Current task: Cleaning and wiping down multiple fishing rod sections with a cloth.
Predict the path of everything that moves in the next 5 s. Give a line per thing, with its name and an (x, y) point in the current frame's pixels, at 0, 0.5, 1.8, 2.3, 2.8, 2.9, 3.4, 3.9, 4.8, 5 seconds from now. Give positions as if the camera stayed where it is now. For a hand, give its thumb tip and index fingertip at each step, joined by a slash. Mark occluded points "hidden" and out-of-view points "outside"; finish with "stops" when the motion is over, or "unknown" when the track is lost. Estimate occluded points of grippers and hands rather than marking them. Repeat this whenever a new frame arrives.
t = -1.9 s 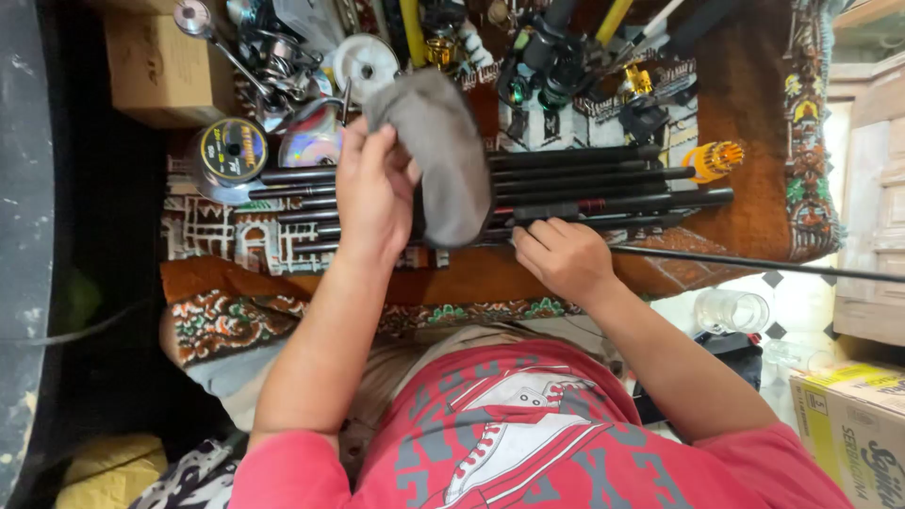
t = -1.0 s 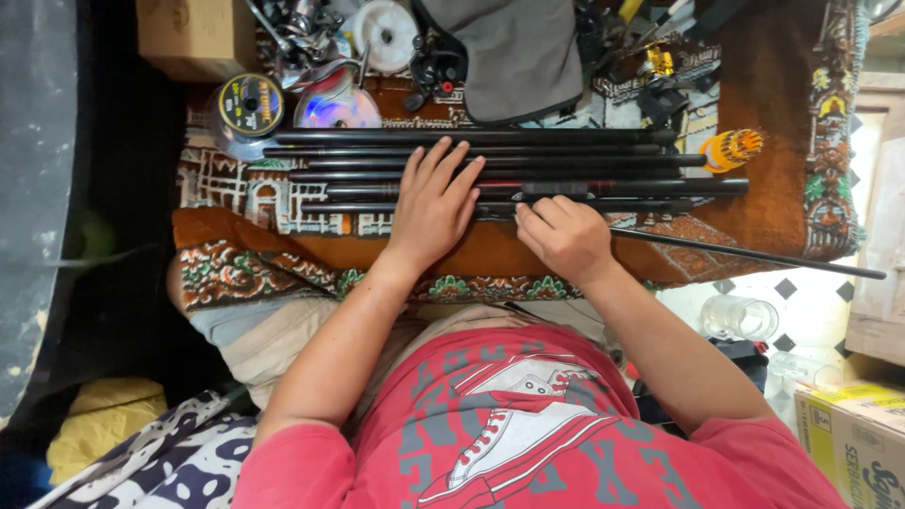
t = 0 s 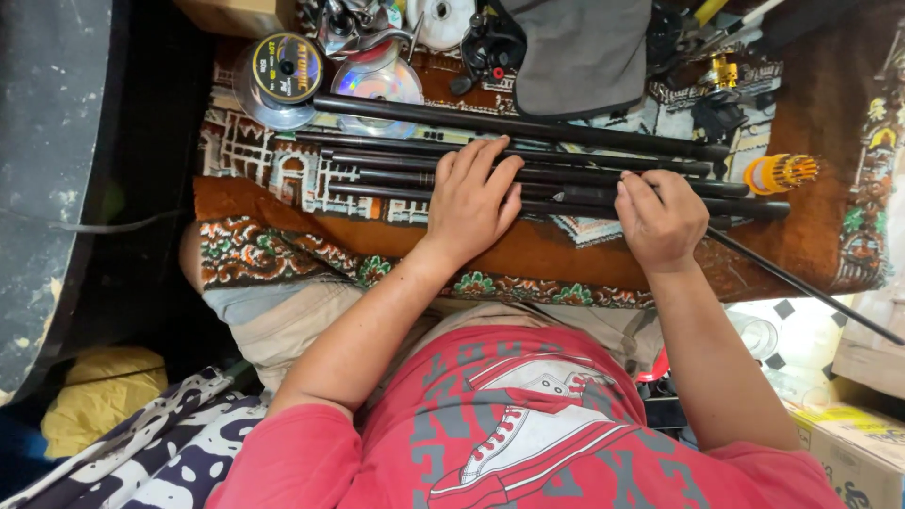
thin black rod tip section: (730, 243) (747, 246) (742, 250) (742, 271) (747, 272) (754, 275) (736, 277) (737, 267) (722, 260) (828, 274)
slim black rod section with gold rings: hidden (488, 189) (460, 173) (501, 182) (492, 185) (477, 178) (451, 188) (463, 186) (388, 162) (377, 159)
medium black rod section: (502, 154) (499, 162) (554, 167) (552, 162) (570, 143) stops
left hand: (520, 181)/(521, 157) (521, 182)/(524, 155) (526, 183)/(516, 161) (547, 203)/(536, 174) (544, 199)/(536, 170) (551, 207)/(551, 186) (551, 196)/(560, 173) (547, 191)/(569, 186) (551, 201)/(568, 182) (538, 183)/(555, 170)
right hand: (624, 181)/(624, 175) (626, 181)/(627, 177) (646, 200)/(642, 194) (645, 218)/(646, 215) (646, 221)/(644, 218) (651, 219)/(648, 216) (627, 217)/(624, 213) (678, 222)/(673, 222) (596, 228)/(588, 220) (629, 200)/(622, 195)

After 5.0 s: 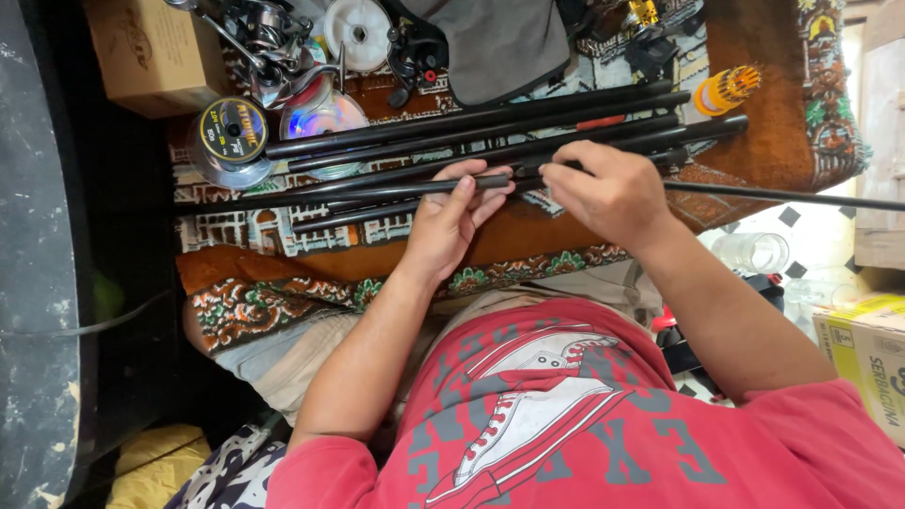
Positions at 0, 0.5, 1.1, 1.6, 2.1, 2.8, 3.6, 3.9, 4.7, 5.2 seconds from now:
thin black rod tip section: (756, 195) (775, 187) (749, 179) (747, 178) (736, 182) (687, 164) (595, 171) (574, 177) (552, 179) (536, 183)
slim black rod section with gold rings: (304, 198) (300, 197) (310, 198) (309, 195) (305, 196) (310, 197) (319, 208) (321, 205) stops
left hand: (467, 178)/(481, 161) (464, 175)/(475, 159) (479, 183)/(489, 171) (480, 179)/(490, 171) (469, 176)/(480, 175) (471, 180)/(481, 177) (479, 179)/(490, 175) stops
right hand: (552, 172)/(544, 169) (549, 177)/(543, 174) (531, 186)/(501, 162) (522, 188)/(510, 165) (553, 187)/(546, 146) (616, 165)/(634, 168) (638, 180)/(655, 150) (603, 175)/(593, 166) (545, 245)/(589, 182) (521, 262)/(554, 193)

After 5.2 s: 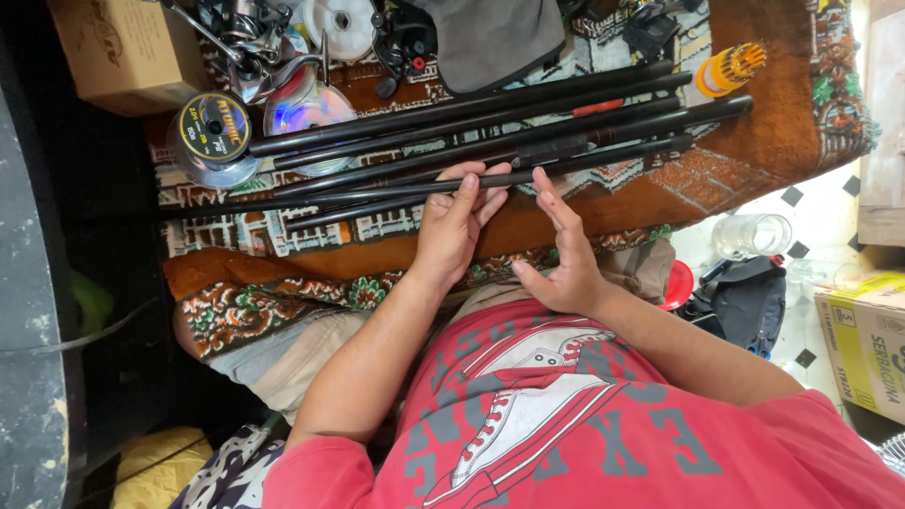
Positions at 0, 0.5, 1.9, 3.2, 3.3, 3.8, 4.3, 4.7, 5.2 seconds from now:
slim black rod section with gold rings: (300, 202) (303, 202) (301, 202) (315, 204) (316, 203) (503, 161) (516, 197) (617, 178) (659, 203)
left hand: (471, 176)/(481, 166) (473, 176)/(482, 166) (472, 175)/(484, 167) (495, 197)/(506, 178) (501, 202)/(509, 179) (426, 173)/(436, 156) (496, 205)/(497, 194) (408, 164)/(411, 149) (495, 206)/(492, 185)
right hand: (510, 260)/(542, 189) (504, 275)/(528, 194) (519, 259)/(551, 179) (528, 200)/(513, 179) (543, 189)/(524, 181) (735, 135)/(722, 133) (499, 207)/(483, 177) (575, 180)/(573, 157) (509, 207)/(481, 186)

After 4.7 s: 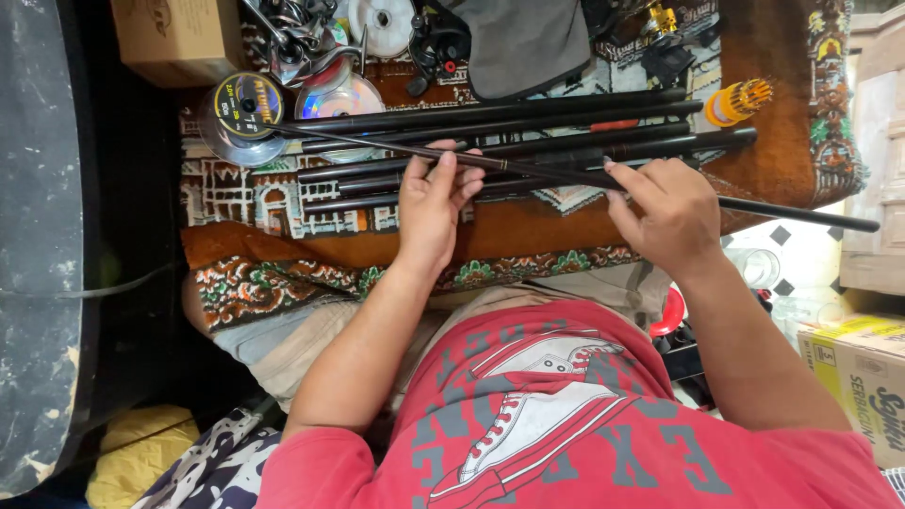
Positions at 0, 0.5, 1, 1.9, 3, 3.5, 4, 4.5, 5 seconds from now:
gray cleaning cloth: (527, 44) (527, 44) (527, 44) (527, 44) (534, 35) (525, 97) (491, 134) (509, 155) (453, 131)
slim black rod section with gold rings: (651, 191) (695, 216) (746, 223) (748, 232) (744, 241) (766, 236) (802, 255) (766, 241) (796, 258)
left hand: (445, 158)/(449, 145) (528, 207)/(527, 186) (414, 167)/(426, 158) (502, 192)/(518, 179) outside (502, 50)/(479, 62) (411, 117)/(420, 106) (433, 136)/(434, 112) (388, 122)/(406, 109)
right hand: (608, 190)/(609, 167) (547, 208)/(524, 184) (590, 200)/(547, 185) (556, 213)/(530, 198) (574, 209)/(547, 178) (579, 199)/(549, 176) (614, 166)/(565, 130) (638, 190)/(608, 159) (644, 212)/(600, 168)

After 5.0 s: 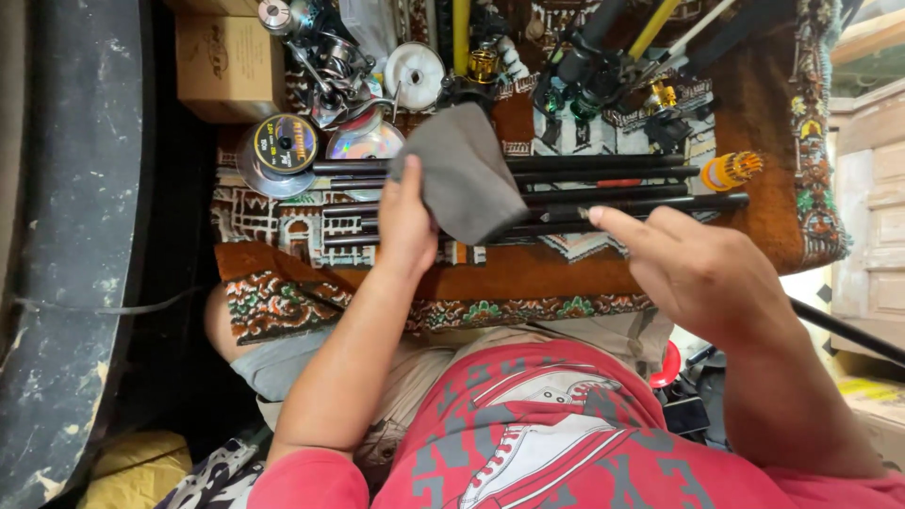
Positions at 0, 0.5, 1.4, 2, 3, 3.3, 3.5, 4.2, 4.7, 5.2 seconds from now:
gray cleaning cloth: (461, 173) (524, 228) (512, 228) (505, 219) (474, 194) (481, 194) (480, 196) (482, 195) (487, 202) (486, 210)
slim black rod section with gold rings: (778, 300) (730, 293) (751, 281) (756, 256) (758, 274) (740, 285) (750, 282) (735, 287) (718, 292) (715, 289)
left hand: (406, 162)/(422, 152) (493, 214)/(511, 203) (472, 194)/(486, 197) (462, 187)/(473, 193) (413, 165)/(428, 175) (426, 173)/(441, 183) (426, 176)/(438, 175) (440, 176)/(450, 172) (451, 178)/(460, 180) (460, 189)/(465, 188)
right hand: (641, 254)/(602, 213) (555, 227)/(512, 196) (552, 219)/(538, 208) (555, 201)/(571, 217) (578, 218)/(558, 204) (559, 217)/(537, 205) (579, 209)/(553, 197) (557, 215)/(528, 201) (537, 220)/(508, 202) (523, 224)/(495, 204)

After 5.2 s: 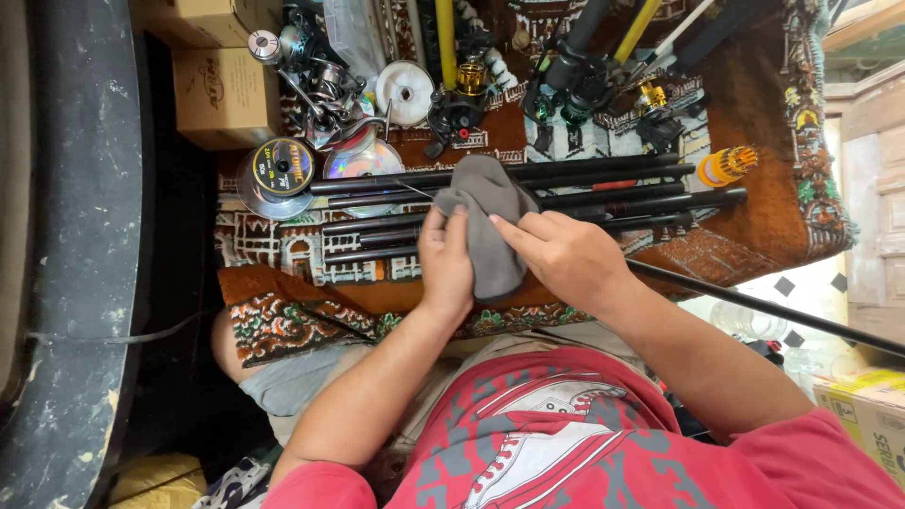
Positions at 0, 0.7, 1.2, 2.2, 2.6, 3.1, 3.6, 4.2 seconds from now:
gray cleaning cloth: (485, 223) (486, 226) (485, 226) (504, 213) (478, 210) (466, 204) stops
slim black rod section with gold rings: (714, 291) (726, 294) (738, 299) (723, 299) (728, 295) (722, 294) (719, 294) (743, 300)
left hand: (458, 204)/(463, 203) (447, 202)/(454, 201) (454, 187)/(451, 193) (501, 223)/(506, 204) (429, 188)/(440, 200) (419, 190)/(432, 186) (423, 187)/(430, 181) (410, 184)/(422, 190)
right hand: (520, 235)/(492, 218) (535, 232)/(506, 214) (568, 208)/(530, 186) (537, 226)/(506, 212) (551, 230)/(520, 214) (547, 231)/(513, 214) (540, 232)/(506, 217) (570, 215)/(533, 196)

